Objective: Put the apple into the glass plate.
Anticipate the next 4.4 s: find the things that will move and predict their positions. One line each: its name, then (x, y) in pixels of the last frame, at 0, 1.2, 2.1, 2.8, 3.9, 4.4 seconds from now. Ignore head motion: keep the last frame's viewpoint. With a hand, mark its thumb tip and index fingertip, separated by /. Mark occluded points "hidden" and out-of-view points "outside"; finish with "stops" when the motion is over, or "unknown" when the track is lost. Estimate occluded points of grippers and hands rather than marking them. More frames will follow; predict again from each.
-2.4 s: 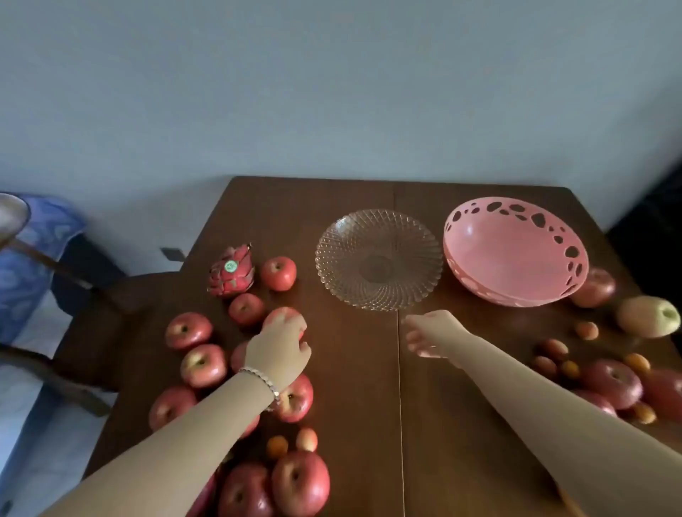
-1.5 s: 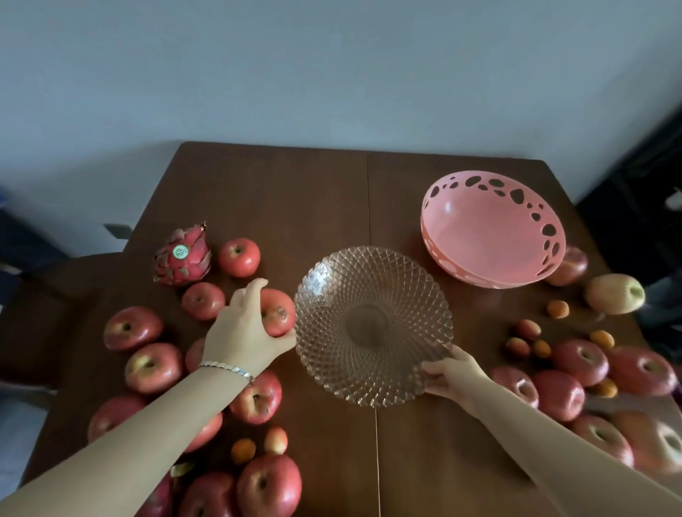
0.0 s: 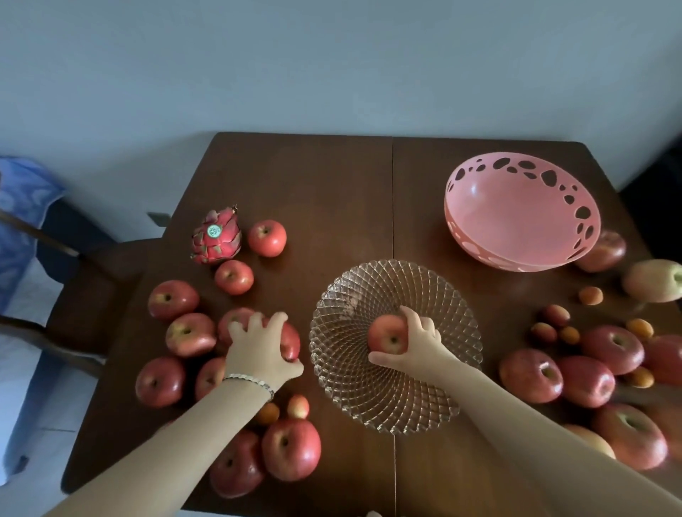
red apple: (279, 341) (388, 290) (392, 248) (390, 281) (385, 280) (384, 283)
red apple: (239, 328) (239, 328) (239, 328) (239, 328) (262, 309) (437, 304)
left hand: (298, 360)/(284, 314) (389, 303)/(392, 266) (387, 258)/(369, 238) (397, 327)/(373, 310) (280, 327)/(262, 282) (402, 319)/(380, 263)
right hand: (367, 356)/(399, 302) (374, 353)/(400, 306) (386, 270)/(393, 252) (392, 280)/(391, 258) (368, 288)/(395, 248) (430, 291)/(431, 287)

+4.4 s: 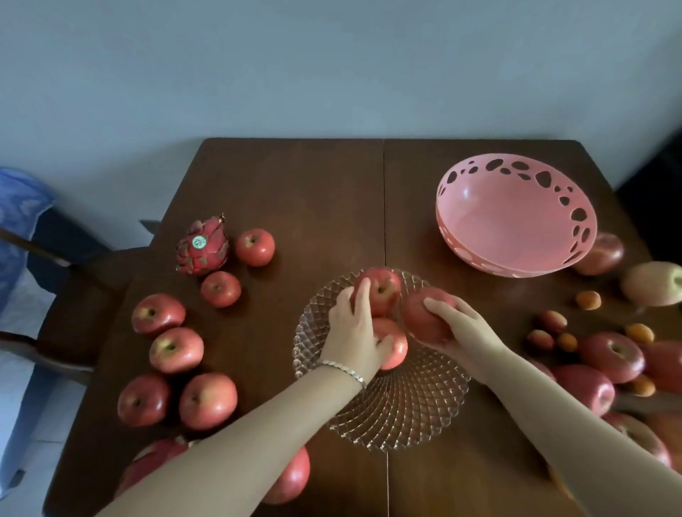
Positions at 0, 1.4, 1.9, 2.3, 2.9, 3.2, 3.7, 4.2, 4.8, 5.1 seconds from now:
red apple: (286, 474) (286, 474) (285, 474) (345, 373) (436, 367) (436, 360) (438, 357) stops
left hand: (393, 332)/(369, 274) (327, 438)/(312, 384) (312, 482)/(285, 418) (374, 370)/(343, 341) (417, 384)/(424, 318) (384, 360)/(400, 331) (370, 403)/(392, 368) (367, 388)/(390, 360) (256, 366)/(252, 344) (228, 416)/(220, 364)
right hand: (421, 301)/(423, 296) (390, 342)/(384, 305) (392, 342)/(382, 308) (387, 345)/(387, 307) (422, 369)/(436, 341) (431, 348)/(450, 345) (418, 377)/(433, 321) (418, 375)/(457, 329) (323, 384)/(322, 355) (218, 480)/(227, 423)

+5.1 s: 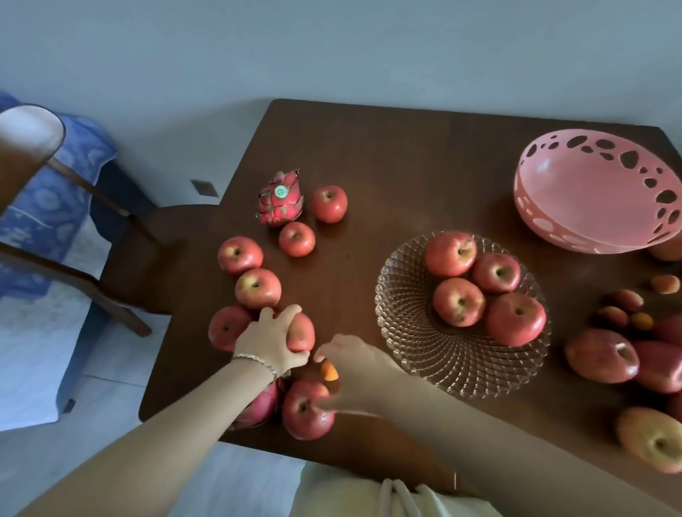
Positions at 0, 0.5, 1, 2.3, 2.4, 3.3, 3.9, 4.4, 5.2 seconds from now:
dark red apple: (308, 409) (332, 377) (483, 355) stops
red apple: (292, 333) (306, 300) (414, 329) (427, 333) (423, 333) (431, 334) (430, 336) (429, 337) (433, 342)
dark red apple: (230, 328) (230, 328) (230, 328) (230, 328) (230, 328) (391, 281) (416, 284) (417, 285) (411, 284)
left hand: (307, 352)/(298, 306) (326, 318)/(300, 269) (431, 358)/(414, 298) (438, 348)/(424, 301) (414, 329)/(403, 288) (415, 302)/(392, 258) (427, 296)/(409, 260) (424, 292)/(413, 255) (235, 259)/(233, 235)
right hand: (312, 399)/(313, 354) (320, 414)/(320, 341) (476, 389)/(464, 318) (425, 354)/(413, 297) (421, 355)/(413, 297) (424, 360)/(421, 297) (428, 358)/(423, 299) (426, 358)/(423, 298) (251, 303)/(269, 255)

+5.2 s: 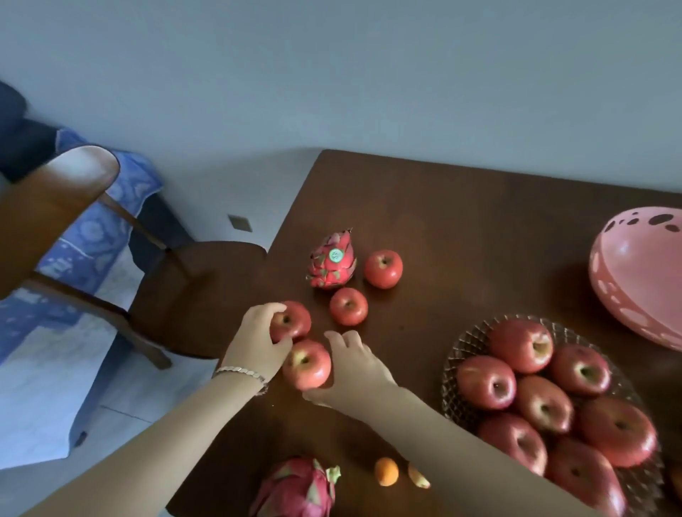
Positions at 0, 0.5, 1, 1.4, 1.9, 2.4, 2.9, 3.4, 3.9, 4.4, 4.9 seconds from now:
red-yellow apple: (307, 365) (356, 365) (566, 359) (553, 359) (555, 358) (556, 369) (560, 369) (573, 371) stops
red apple: (289, 322) (298, 323) (526, 427) (551, 423) (559, 426) (560, 437) (564, 438) (578, 443) stops
dragon fruit: (295, 490) (295, 490) (295, 490) (295, 490) (295, 490) (295, 490) (295, 490) (295, 490) (404, 502) outside (666, 455)
left hand: (287, 332)/(287, 304) (318, 335)/(306, 302) (551, 459)/(521, 379) (595, 448)/(527, 372) (581, 455)/(530, 382) (571, 432)/(523, 393) (573, 420)/(520, 384) (385, 439)/(342, 401) (422, 454)/(389, 420) (655, 398)/(615, 351) (575, 411)/(595, 377)
right hand: (305, 390)/(323, 330) (332, 385)/(364, 345) (536, 384)/(563, 330) (542, 383)/(554, 326) (548, 358)/(538, 318) (566, 353)/(555, 339) (571, 356)/(564, 330) (562, 360)/(565, 314) (469, 419)/(460, 383) outside (649, 408)/(642, 425)

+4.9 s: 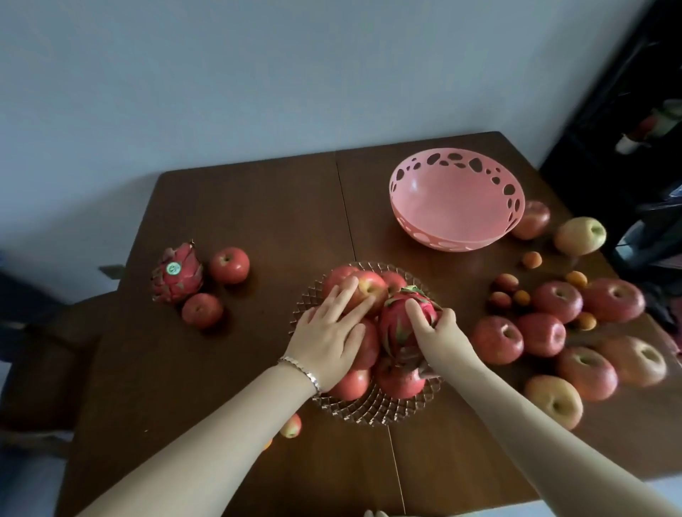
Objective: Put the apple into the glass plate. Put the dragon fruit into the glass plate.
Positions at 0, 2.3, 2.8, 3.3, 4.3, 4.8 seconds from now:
glass plate: (365, 343) (330, 239) (326, 222) stops
pink basket: (456, 199) (456, 199) (456, 199) (456, 199) (371, 334) (371, 358)
dragon fruit: (408, 325) (343, 188) stops
right hand: (404, 297)/(425, 313) (356, 175)/(355, 220) (359, 162)/(360, 206) (442, 214)/(434, 248) (459, 344)/(440, 339) (390, 310)/(385, 283)

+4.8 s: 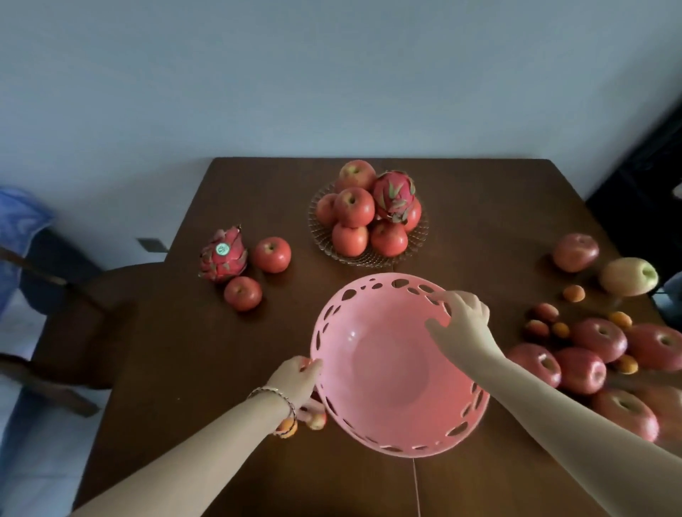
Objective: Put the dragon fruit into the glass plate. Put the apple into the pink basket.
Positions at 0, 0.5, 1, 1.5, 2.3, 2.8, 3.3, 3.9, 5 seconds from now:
red apple: (271, 255) (271, 255) (299, 256) (411, 319) (414, 344) (419, 341) stops
small red apple: (243, 293) (243, 293) (246, 294) (343, 303) (377, 355) (381, 345) (380, 352) stops
red apple: (534, 366) (534, 366) (534, 366) (534, 366) (534, 366) (525, 364) (528, 387) (433, 394) (398, 396)
red apple: (580, 370) (580, 370) (580, 370) (580, 370) (580, 370) (580, 370) (580, 370) (576, 363) (436, 389)
left hand: (321, 361)/(319, 368) (235, 290)/(239, 269) (249, 305)/(257, 275) (358, 322)/(351, 273) (389, 369)/(391, 323) (419, 365)/(424, 319) (523, 378)/(506, 364) (436, 389)/(418, 365) (399, 390)/(385, 362)
right hand: (431, 319)/(427, 293) (273, 272)/(260, 226) (279, 272)/(293, 238) (397, 340)/(405, 295) (411, 358)/(416, 307) (510, 381)/(511, 330) (519, 432)/(509, 328) (560, 382)/(554, 331) (436, 409)/(430, 361)

